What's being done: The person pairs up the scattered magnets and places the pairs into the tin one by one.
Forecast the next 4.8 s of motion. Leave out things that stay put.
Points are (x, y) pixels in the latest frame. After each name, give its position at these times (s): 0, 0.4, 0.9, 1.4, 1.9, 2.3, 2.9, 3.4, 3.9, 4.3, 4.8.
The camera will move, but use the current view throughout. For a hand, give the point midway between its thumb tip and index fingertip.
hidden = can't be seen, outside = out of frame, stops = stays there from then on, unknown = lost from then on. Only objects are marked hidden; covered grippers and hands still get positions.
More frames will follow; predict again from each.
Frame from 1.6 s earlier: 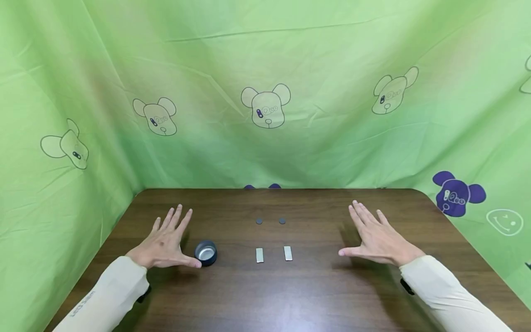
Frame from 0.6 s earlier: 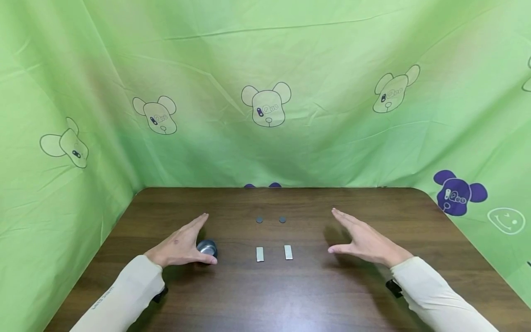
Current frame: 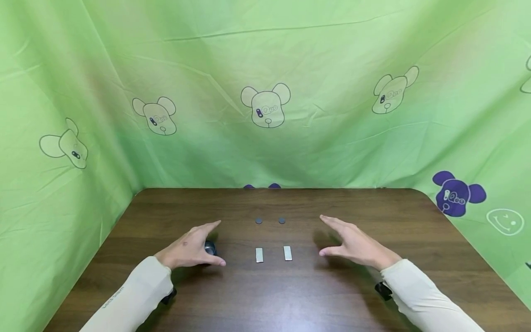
left hand: (237, 241) (244, 241) (249, 242) (255, 245) (260, 248) (265, 250) (272, 251) (274, 254) (275, 255) (276, 255) (279, 252)
right hand: (334, 234) (328, 236) (320, 239) (313, 242) (311, 243) (309, 243) (305, 247) (303, 250) (299, 252) (299, 252) (295, 251)

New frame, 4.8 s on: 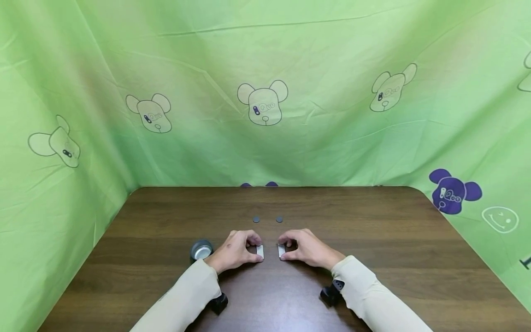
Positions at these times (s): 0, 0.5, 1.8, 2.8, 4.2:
left hand: (276, 251) (279, 250) (282, 247) (281, 247) (227, 236)

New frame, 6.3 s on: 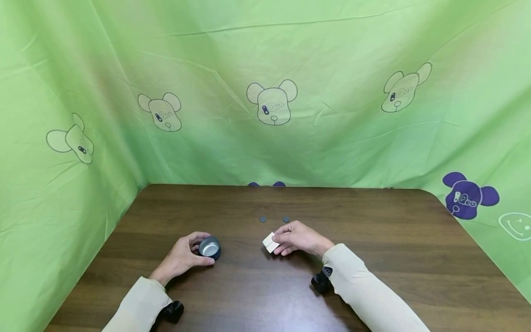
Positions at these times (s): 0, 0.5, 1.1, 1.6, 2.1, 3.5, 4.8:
silver rectangular magnet: (269, 241) (261, 236) (252, 231) (246, 230) (241, 230) (227, 235) (218, 240)
silver rectangular magnet: (273, 245) (264, 241) (254, 236) (248, 236) (244, 235) (228, 241) (219, 245)
right hand: (286, 240) (278, 236) (269, 231) (264, 231) (260, 230) (244, 234) (236, 238)

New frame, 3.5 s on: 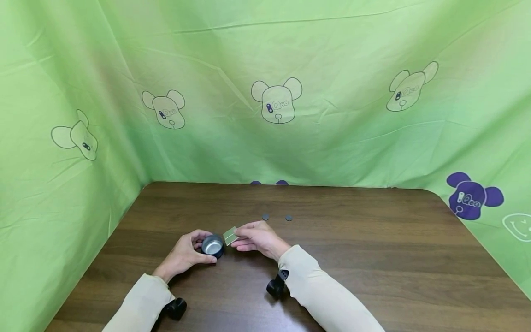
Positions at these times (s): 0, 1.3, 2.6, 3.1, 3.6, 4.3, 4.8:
silver rectangular magnet: (230, 233) (221, 239) (217, 243) (211, 245) stops
silver rectangular magnet: (231, 239) (222, 243) (218, 247) (214, 249) stops
left hand: (229, 248) (229, 247) (229, 247) (229, 247) (229, 244) (252, 224) (270, 220)
right hand: (247, 233) (240, 237) (234, 241) (230, 242) (234, 240) (265, 230) (291, 226)

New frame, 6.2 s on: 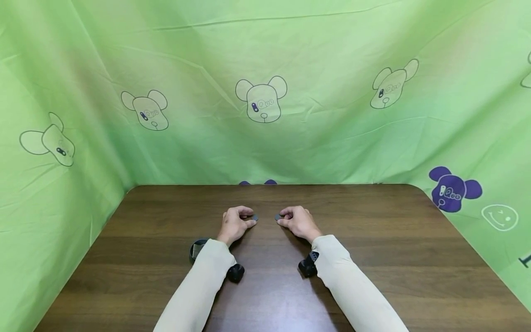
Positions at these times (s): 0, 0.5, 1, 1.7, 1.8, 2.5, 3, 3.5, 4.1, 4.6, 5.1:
dark round magnet: (278, 218) (277, 218) (273, 219) (269, 221) stops
left hand: (269, 216) (271, 217) (276, 219) (277, 219) (277, 219) (275, 220) (250, 217) (225, 229) (215, 244) stops
right hand: (293, 217) (291, 218) (288, 220) (284, 221) (283, 221) (287, 222) (290, 222) (286, 221) stops

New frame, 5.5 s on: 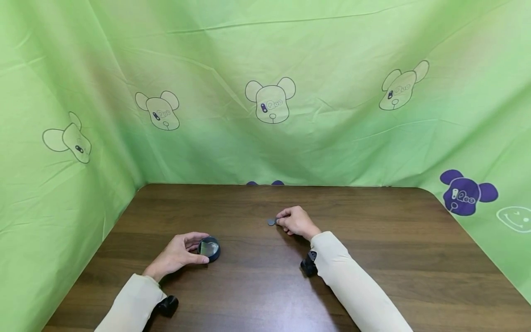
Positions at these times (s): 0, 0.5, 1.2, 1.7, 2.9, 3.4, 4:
dark round magnet: (271, 222) (276, 223) (277, 225) (269, 225) (241, 233) (231, 235) (220, 237)
dark round magnet: (276, 219) (280, 220) (280, 222) (273, 222) (246, 229) (236, 232) (225, 233)
right hand: (291, 221) (293, 219) (295, 223) (286, 222) (259, 230) (249, 233) (237, 235)

